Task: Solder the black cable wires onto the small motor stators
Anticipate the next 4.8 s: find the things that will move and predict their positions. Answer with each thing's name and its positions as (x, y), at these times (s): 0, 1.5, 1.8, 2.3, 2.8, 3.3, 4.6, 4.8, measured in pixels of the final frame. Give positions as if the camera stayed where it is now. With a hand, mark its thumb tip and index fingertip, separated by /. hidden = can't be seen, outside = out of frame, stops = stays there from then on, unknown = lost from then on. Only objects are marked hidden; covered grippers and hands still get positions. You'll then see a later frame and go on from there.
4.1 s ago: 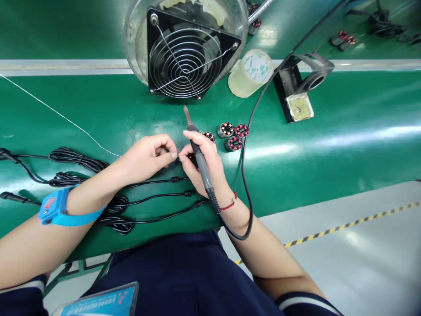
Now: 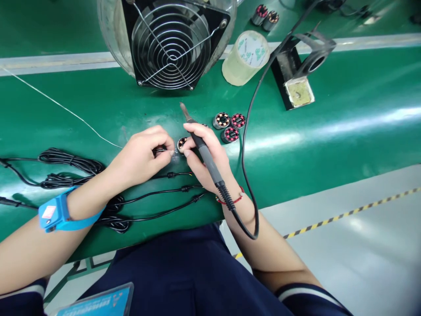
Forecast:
soldering iron: (208, 158) (248, 199) (256, 199) (254, 199) (242, 182) (193, 154) (192, 158) (195, 159)
thin silver solder wire: (66, 110) (74, 132) (78, 134) (80, 134) (79, 134) (71, 128) (49, 121) (29, 92)
bundled black cable: (70, 160) (98, 154) (112, 153) (113, 154) (109, 155) (83, 157) (59, 160) (46, 168)
left hand: (171, 151)/(171, 157) (170, 154)/(172, 160) (170, 154)/(172, 160) (170, 153)/(172, 159) (171, 153)/(172, 158) (169, 152)/(172, 148) (174, 155)/(167, 164) (172, 153)/(171, 155)
right hand: (188, 151)/(180, 129) (213, 178)/(217, 168) (211, 177)/(214, 171) (210, 178)/(214, 172) (206, 164)/(207, 143) (186, 150)/(169, 134) (179, 150)/(170, 137) (181, 150)/(173, 135)

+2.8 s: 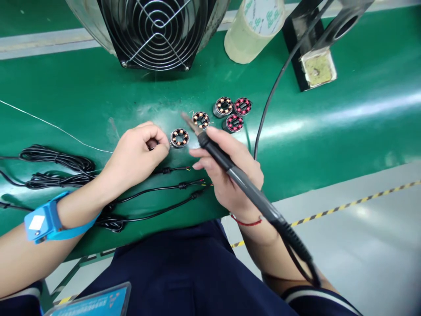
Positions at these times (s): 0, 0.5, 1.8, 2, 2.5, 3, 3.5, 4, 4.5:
soldering iron: (243, 182) (188, 148) (188, 152) (190, 154) (191, 154) (211, 150) (216, 138) (223, 134) (239, 142)
thin silver solder wire: (59, 129) (48, 123) (18, 116) outside outside stops
bundled black cable: (57, 158) (42, 160) (27, 161) (36, 166) (48, 167) outside stops
copper-wound motor stator: (180, 138) (176, 137) hidden hidden (181, 145) (151, 120) stops
left hand: (164, 147)/(165, 153) (162, 147)/(165, 141) (167, 150)/(160, 160) (165, 147)/(165, 149) (45, 167)/(61, 154) (25, 41)/(6, 13) (82, 16)/(65, 1) (39, 8)/(24, 5) outside/(21, 24)
right hand: (201, 160)/(200, 134) (181, 143)/(161, 126) (172, 144)/(161, 129) (174, 144)/(163, 126) (178, 148)/(175, 127) (192, 140)/(189, 116) (203, 129)/(195, 108) (211, 125)/(203, 103) (225, 122)/(225, 95)

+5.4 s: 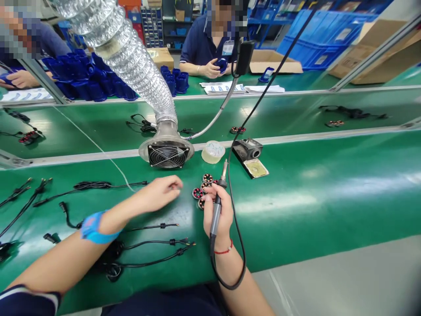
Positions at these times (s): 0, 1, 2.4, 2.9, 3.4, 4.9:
soldering iron: (217, 209) (201, 200) hidden hidden (201, 205) (205, 198)
right hand: (209, 198)/(209, 186) (191, 198)/(190, 191) unknown

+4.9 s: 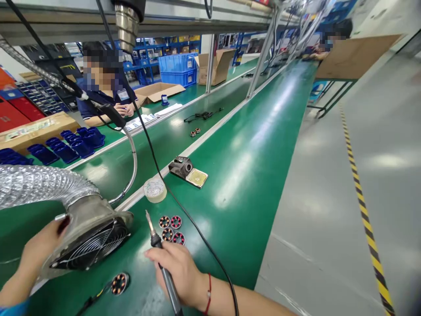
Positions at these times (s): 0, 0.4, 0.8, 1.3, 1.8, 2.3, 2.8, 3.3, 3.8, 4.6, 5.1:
soldering iron: (164, 270) (173, 278) (216, 286) (173, 278) (165, 309) (165, 313) (163, 308) (170, 299) outside outside outside
copper-wound motor stator: hidden hidden (183, 255) (162, 270) (150, 307) (149, 311) (149, 310) (145, 313) stops
pair of red-wound motor stators: hidden outside (169, 252) stops
right hand: (161, 263)/(144, 255) (163, 264)/(148, 260) (190, 269)/(187, 251) (169, 276)/(152, 268) outside/(139, 297) (154, 315)/(137, 296) outside/(137, 298) (158, 301)/(143, 285) outside outside outside

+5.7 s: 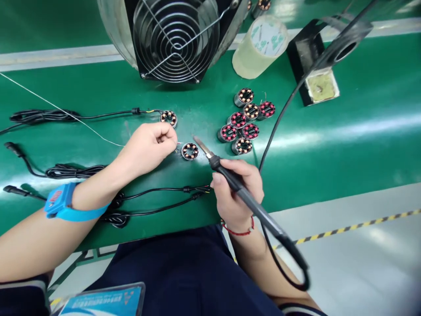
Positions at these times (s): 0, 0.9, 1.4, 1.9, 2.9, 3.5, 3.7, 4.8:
soldering iron: (247, 197) (258, 197) (252, 191) (204, 160) (209, 160) (203, 160) (237, 175) (250, 201)
thin silver solder wire: (69, 115) (96, 124) (98, 125) (94, 122) (88, 110) (87, 125) (88, 123) (100, 132)
bundled black cable: (72, 171) (80, 170) (82, 170) (80, 170) (75, 176) (74, 177) (74, 176) (83, 175)
right hand: (215, 174)/(218, 164) (214, 174)/(220, 163) (215, 171)/(221, 156) (191, 148)/(179, 125) (188, 149)/(179, 129) (188, 147)/(178, 130) (204, 152)/(196, 134) (213, 178)/(217, 164)

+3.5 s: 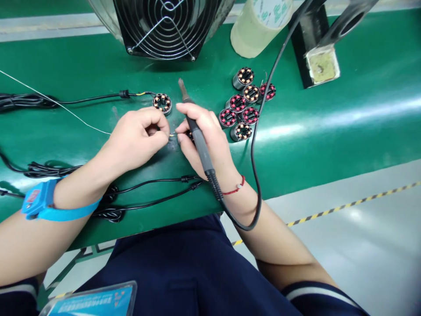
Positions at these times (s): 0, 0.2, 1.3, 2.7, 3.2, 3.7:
soldering iron: (201, 147) (239, 159) (255, 186) (223, 140) (238, 133) (299, 128)
thin silver solder wire: (62, 106) (63, 104) (80, 116) (3, 56) stops
bundled black cable: (51, 169) (52, 169) (52, 169) (61, 173) stops
pair of copper-wound motor stators: hidden hidden hidden hidden outside (216, 108)
left hand: (162, 136)/(164, 140) (164, 136)/(164, 141) (166, 138)/(165, 140) (44, 2)/outside outside (200, 124)/(211, 111)
right hand: (184, 133)/(172, 113) (202, 136)/(193, 115) (213, 164)/(217, 148) (204, 124)/(200, 94) (219, 115)/(220, 78) (269, 107)/(315, 56)

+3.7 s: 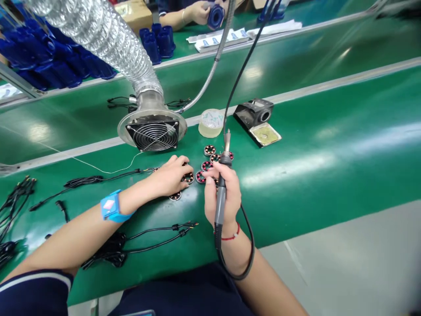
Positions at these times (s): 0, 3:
soldering iron: (222, 191) (199, 211)
right hand: (209, 179)/(210, 163) (181, 195)/(176, 187)

